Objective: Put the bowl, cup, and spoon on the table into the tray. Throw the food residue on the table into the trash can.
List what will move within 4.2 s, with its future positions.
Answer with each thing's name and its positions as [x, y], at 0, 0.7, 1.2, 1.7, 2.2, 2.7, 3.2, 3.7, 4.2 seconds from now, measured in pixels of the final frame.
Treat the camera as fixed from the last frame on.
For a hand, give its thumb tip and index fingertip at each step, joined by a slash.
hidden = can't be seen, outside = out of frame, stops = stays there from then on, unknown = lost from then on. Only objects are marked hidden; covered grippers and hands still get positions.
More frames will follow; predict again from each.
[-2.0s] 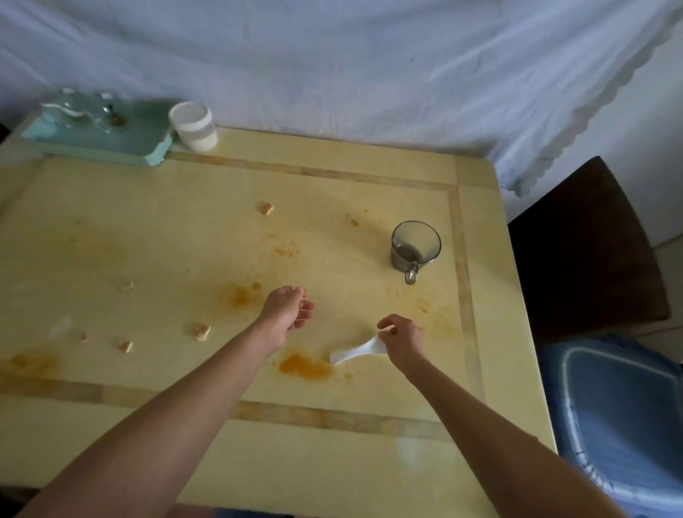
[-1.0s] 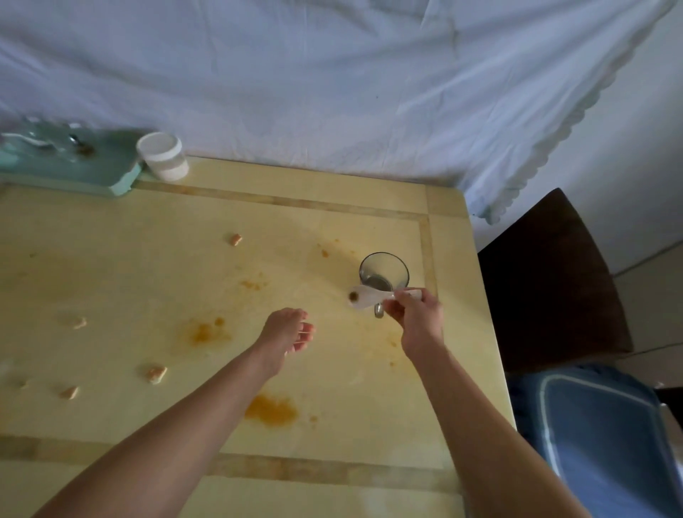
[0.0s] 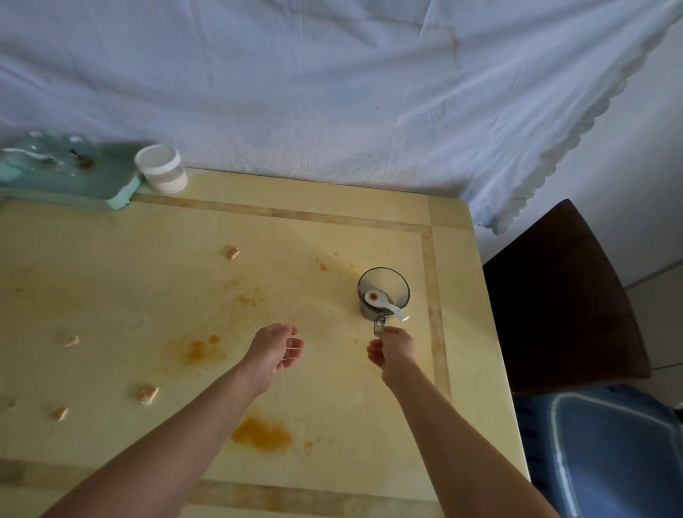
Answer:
white ceramic spoon: [385, 303] [302, 290] [121, 211] [81, 167] [92, 163] [108, 160] stops
smoky gray glass cup: [382, 295] [301, 282] [126, 205] [83, 165] [95, 160] [111, 156] stops
left hand: [285, 330]/[297, 333] [205, 307]/[217, 309] [49, 250]/[58, 249] [17, 216]/[34, 216] [40, 207]/[54, 207] [42, 209]/[56, 208] [37, 215]/[51, 214] [5, 274]/[15, 275] outside/[6, 429]
right hand: [385, 337]/[379, 331] [294, 313]/[286, 324] [115, 233]/[105, 242] [74, 179]/[63, 185] [86, 173]/[76, 177] [106, 177]/[92, 171] [101, 194]/[108, 190] [121, 269]/[124, 266] [126, 401]/[122, 402]

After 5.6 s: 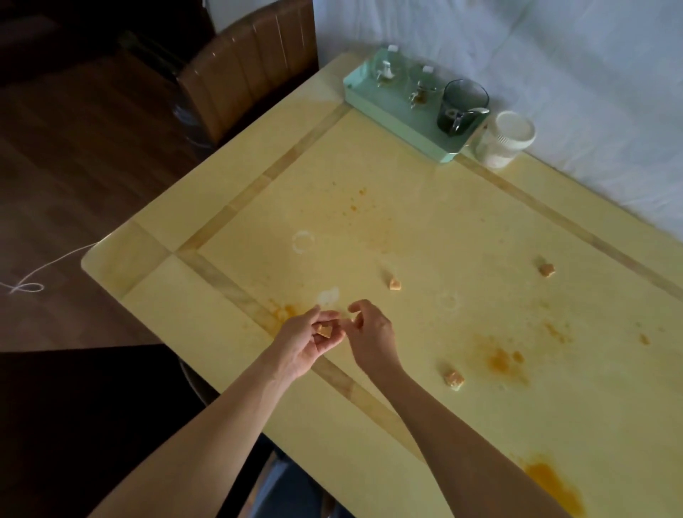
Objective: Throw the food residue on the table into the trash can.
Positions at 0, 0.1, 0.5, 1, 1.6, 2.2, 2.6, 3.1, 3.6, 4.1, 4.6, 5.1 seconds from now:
biscuit piece: [323, 330] [313, 327] [311, 315] [340, 293] [370, 297] [406, 319] [416, 322] [464, 311] [477, 313] [534, 326] [580, 376] [572, 438]
tiny biscuit piece: [348, 318] [348, 318] [346, 321] [334, 298] hidden hidden hidden hidden hidden hidden hidden hidden
small biscuit piece: [395, 284] [395, 284] [395, 284] [393, 284] [383, 292] [423, 319] [435, 322] hidden hidden hidden hidden hidden
large biscuit piece: [455, 380] [455, 380] [455, 380] [455, 380] [455, 380] [452, 376] [450, 374] [475, 313] [491, 315] [555, 329] [606, 384] [598, 459]
square biscuit piece: [547, 270] [547, 270] [547, 270] [547, 270] [547, 270] [547, 270] [547, 270] [547, 270] [542, 296] [537, 322] [586, 375] [580, 437]
left hand: [319, 312]/[339, 320] [306, 309]/[327, 316] [303, 297]/[323, 304] [332, 273]/[352, 278] [370, 272]/[391, 279] [416, 297]/[439, 309] [429, 301]/[449, 314] [491, 290]/[512, 301] [506, 291]/[522, 300] [570, 310]/[591, 317] [627, 365]/[665, 384] [630, 442]/[654, 465]
right hand: [343, 319]/[348, 311] [351, 316]/[356, 307] [351, 318]/[350, 312] [392, 286]/[397, 278] [390, 294]/[395, 283] [448, 391]/[449, 379] [459, 377]/[450, 372] [554, 286]/[555, 273] [563, 280]/[551, 267] [601, 315]/[592, 309] outside outside/[653, 512]

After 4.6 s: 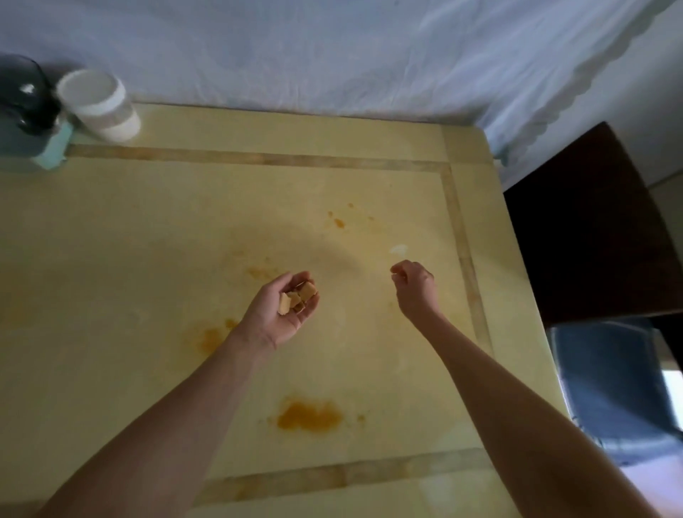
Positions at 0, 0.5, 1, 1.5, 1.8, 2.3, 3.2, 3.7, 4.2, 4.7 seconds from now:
biscuit piece: [293, 299] [298, 385] [332, 467] [349, 474] [320, 507] outside outside outside outside outside
large biscuit piece: [284, 304] [283, 414] outside outside hidden hidden hidden hidden hidden hidden
square biscuit piece: [306, 290] [314, 354] [343, 412] [350, 418] [321, 444] outside outside outside outside outside
left hand: [295, 273]/[312, 275] [302, 353]/[313, 365] [338, 431]/[353, 447] [345, 441]/[368, 449] [309, 473]/[330, 484] outside outside outside outside outside
right hand: [398, 276]/[393, 272] [388, 382]/[381, 376] [409, 460]/[398, 449] [427, 429]/[413, 418] [410, 447]/[394, 437] outside outside outside outside outside

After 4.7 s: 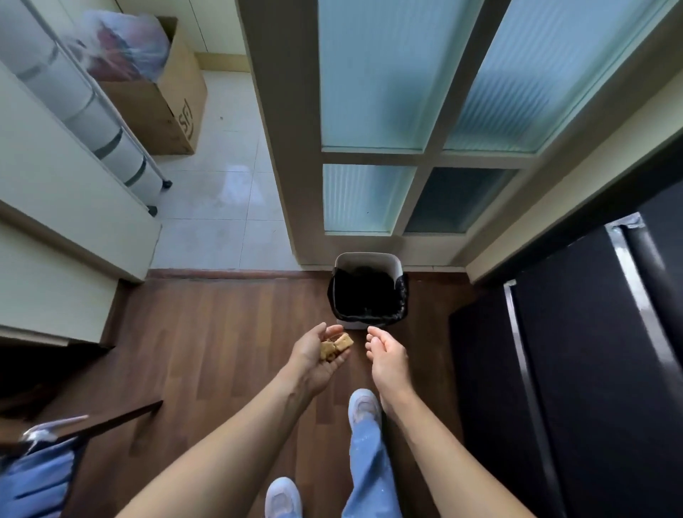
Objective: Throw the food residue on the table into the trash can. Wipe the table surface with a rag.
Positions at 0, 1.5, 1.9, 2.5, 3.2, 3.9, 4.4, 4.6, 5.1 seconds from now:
left hand: [327, 327]/[343, 331] [365, 278]/[370, 284] [321, 263]/[330, 265] outside unknown
right hand: [375, 339]/[366, 327] [393, 288]/[386, 284] [352, 265]/[343, 260] outside unknown

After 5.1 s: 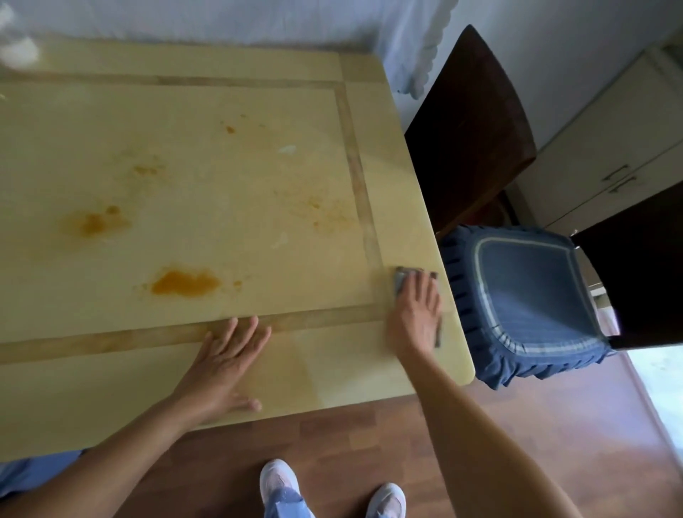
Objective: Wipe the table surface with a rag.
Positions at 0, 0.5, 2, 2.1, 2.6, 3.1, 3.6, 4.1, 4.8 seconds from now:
blue-gray folded rag: [416, 299] [425, 289] [274, 224] [333, 201] [285, 171] [388, 161] [396, 170] [400, 161] [301, 125]
left hand: [266, 403]/[265, 321] [264, 399]/[264, 320] [218, 238]/[218, 179] [218, 238]/[218, 179] [217, 238]/[217, 182] [217, 238]/[213, 181] [218, 236]/[217, 180] [243, 164]/[233, 113] [215, 136]/[202, 82]
right hand: [405, 309]/[418, 266] [422, 288]/[431, 263] [276, 224]/[271, 206] [334, 202]/[334, 183] [283, 168]/[283, 141] [383, 155]/[394, 139] [387, 167]/[404, 152] [386, 159]/[398, 144] [300, 129]/[296, 120]

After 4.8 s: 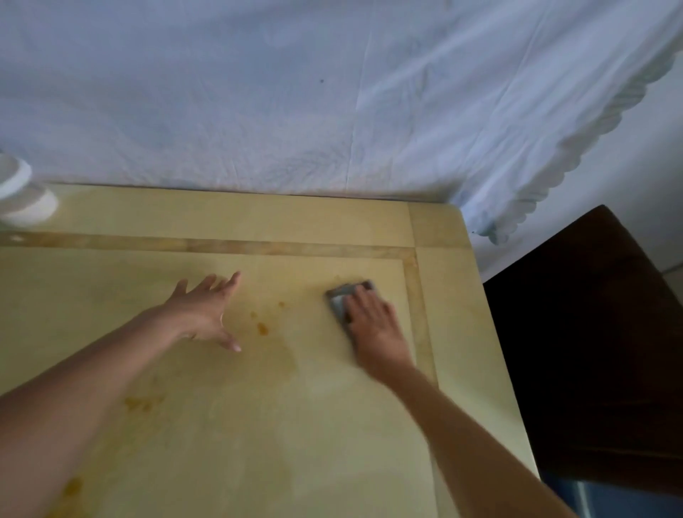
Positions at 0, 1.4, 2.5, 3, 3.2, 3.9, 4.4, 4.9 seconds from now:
blue-gray folded rag: [356, 308] [309, 227] [444, 220] [237, 209] [228, 232] [178, 279] [333, 292] [164, 376]
left hand: [241, 348]/[236, 264] [257, 328]/[232, 271] [260, 320]/[236, 268] [257, 332]/[232, 268] [253, 331]/[230, 271] [136, 331]/[116, 281] [137, 320]/[116, 288] [128, 324]/[112, 288]
right hand: [355, 330]/[350, 306] [305, 237]/[302, 206] [434, 232]/[440, 212] [238, 222]/[224, 196] [240, 246]/[216, 224] [192, 299]/[160, 272] [325, 296]/[333, 270] [159, 399]/[146, 362]

